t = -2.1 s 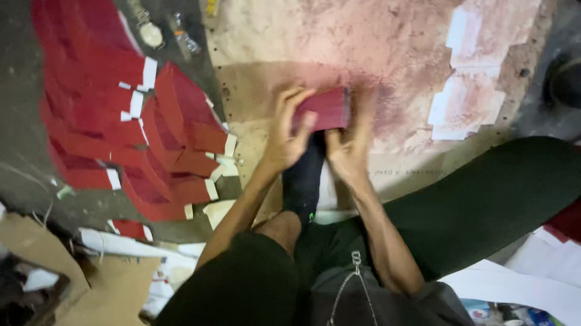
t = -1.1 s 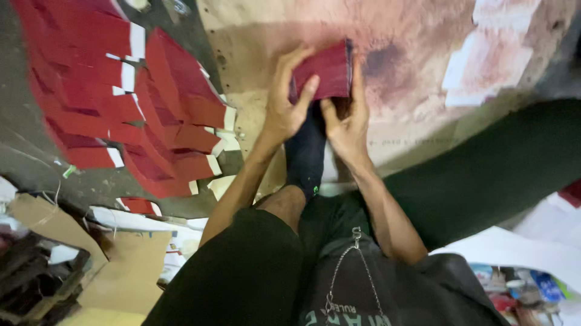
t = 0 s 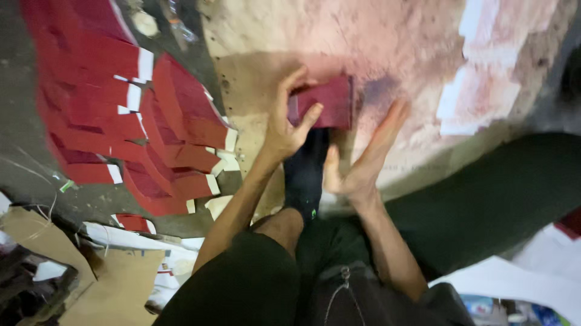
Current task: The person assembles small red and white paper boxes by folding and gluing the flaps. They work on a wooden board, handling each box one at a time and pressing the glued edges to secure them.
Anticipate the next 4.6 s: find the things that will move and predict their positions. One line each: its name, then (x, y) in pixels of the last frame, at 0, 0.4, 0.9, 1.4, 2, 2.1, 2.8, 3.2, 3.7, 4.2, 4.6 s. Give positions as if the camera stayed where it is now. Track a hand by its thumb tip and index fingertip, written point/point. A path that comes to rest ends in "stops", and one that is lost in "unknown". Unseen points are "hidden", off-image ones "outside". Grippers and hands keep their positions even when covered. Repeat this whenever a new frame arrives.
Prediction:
stack of red and white paper box blanks: (322, 103) (323, 107) (330, 98) (322, 101) (320, 100) (324, 114) (332, 121) (339, 109) (335, 121) (329, 129) (345, 59)
left hand: (315, 94)/(301, 63) (329, 115)/(311, 80) (312, 88)/(318, 82) (315, 111)/(314, 96) (317, 124)/(316, 102) (312, 125)/(315, 98) (320, 122)/(327, 103) (322, 120)/(328, 101) (327, 120)/(334, 106) (326, 118)/(328, 90) (307, 92)/(321, 60)
right hand: (320, 129)/(347, 77) (328, 127)/(375, 92) (340, 110)/(370, 65) (329, 119)/(335, 83) (339, 126)/(340, 92) (333, 129)/(363, 76) (331, 125)/(348, 94) (335, 112)/(348, 87) (334, 116)/(339, 90) (352, 105)/(358, 71) (345, 93)/(356, 49)

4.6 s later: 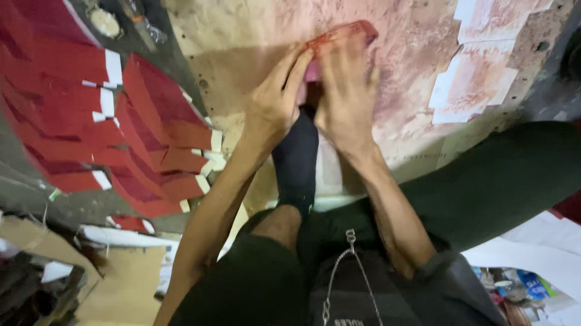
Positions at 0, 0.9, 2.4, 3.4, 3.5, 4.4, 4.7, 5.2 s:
stack of red and white paper box blanks: (332, 53) (383, 44) (399, 27) (379, 135) (380, 141) (361, 82) (385, 60) (392, 72)
round dark pressing stone: (574, 56) (574, 56) (574, 56) outside outside (403, 68) (443, 61) outside
left hand: (293, 88)/(306, 55) (355, 53)/(366, 25) (368, 57)/(394, 23) (347, 157)/(364, 137) (346, 160)/(369, 138) (367, 99)/(366, 42) (367, 96)/(355, 42) (369, 105)/(358, 46)
right hand: (333, 88)/(344, 43) (375, 75)/(403, 37) (392, 49)/outside outside (572, 155)/outside (396, 106)/(431, 69) (432, 90)/(478, 59) outside

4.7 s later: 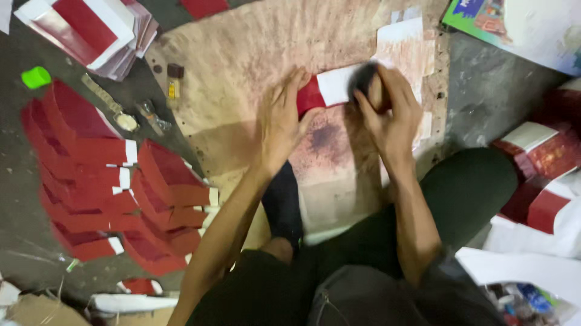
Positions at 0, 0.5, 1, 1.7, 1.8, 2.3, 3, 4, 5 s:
stack of red and white paper box blanks: (327, 89) (334, 97) (337, 89) (325, 102) (323, 102) (337, 96) (325, 87) (335, 90) (342, 73)
round dark pressing stone: (368, 86) outside (510, 85) (349, 91) (347, 79) (401, 68) (369, 86) (378, 93) (459, 67)
left hand: (321, 116)/(302, 78) (324, 122)/(306, 82) (324, 111)/(315, 69) (324, 114)/(312, 72) (330, 122)/(313, 82) (326, 124)/(311, 85) (326, 114)/(309, 74) (317, 111)/(343, 92) (331, 100)/(322, 82)
right hand: (362, 103)/(383, 77) outside (497, 77)/(529, 50) (343, 92)/(369, 66) (347, 105)/(366, 84) (391, 88)/(402, 64) (356, 82)/(375, 58) (380, 89)/(402, 71) (477, 62)/(476, 67)

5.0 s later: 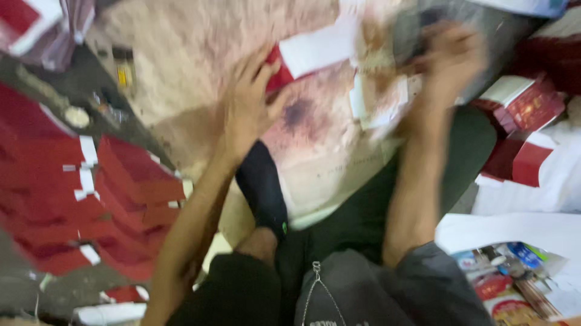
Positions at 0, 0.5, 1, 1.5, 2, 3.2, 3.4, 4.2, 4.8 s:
stack of red and white paper box blanks: (298, 58) (294, 84) (315, 74) (310, 70) (273, 150) (268, 140) (271, 140) (274, 143) (267, 144)
round dark pressing stone: (423, 34) (445, 45) stops
left hand: (291, 89)/(277, 71) (266, 90)/(273, 70) (301, 88)/(308, 42) (291, 82)/(296, 57) (275, 160)/(273, 138) (257, 147)/(264, 118) (250, 157)/(259, 134) (264, 170)/(259, 141) (265, 177)/(261, 149)
right hand: (441, 28)/(442, 33) (286, 109)/(332, 35) (355, 93)/(364, 61) (443, 89)/(464, 82) (311, 147)/(310, 148) (279, 156)/(281, 157) (323, 157)/(324, 147) (290, 129)/(296, 118) (287, 134)/(292, 122)

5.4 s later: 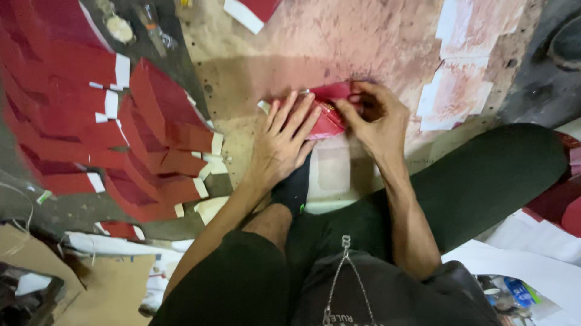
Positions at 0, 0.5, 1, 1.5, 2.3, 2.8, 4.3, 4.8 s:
stack of red and white paper box blanks: (323, 110) (324, 115) (320, 116) (314, 109) (314, 119) (317, 105) (316, 105) (314, 115)
left hand: (317, 143)/(318, 109) (319, 145)/(319, 108) (319, 143)/(319, 108) (317, 145)/(319, 112) (311, 147)/(307, 110) (315, 144)/(311, 108) (318, 145)/(309, 110) (317, 146)/(305, 107)
right hand: (347, 103)/(358, 89) (345, 97)/(361, 86) (351, 98)/(358, 88) (337, 106)/(350, 90) (342, 97)/(352, 87) (337, 101)/(349, 86) stops

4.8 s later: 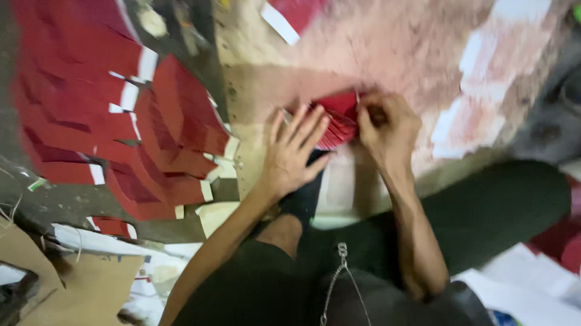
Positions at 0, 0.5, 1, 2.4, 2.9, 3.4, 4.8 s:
stack of red and white paper box blanks: (332, 120) (333, 123) (330, 107) (325, 105) (324, 113) (323, 108) (320, 117)
left hand: (332, 150)/(326, 110) (326, 144)/(325, 108) (325, 143)/(321, 109) (328, 151)/(318, 115) (325, 148)/(313, 111) (326, 138)/(312, 95) (324, 145)/(311, 106)
right hand: (358, 103)/(369, 90) (351, 99)/(360, 88) (339, 98)/(354, 83) (337, 109)/(349, 95) (339, 99)/(351, 84) (343, 88)/(352, 75) (332, 97)/(339, 83)

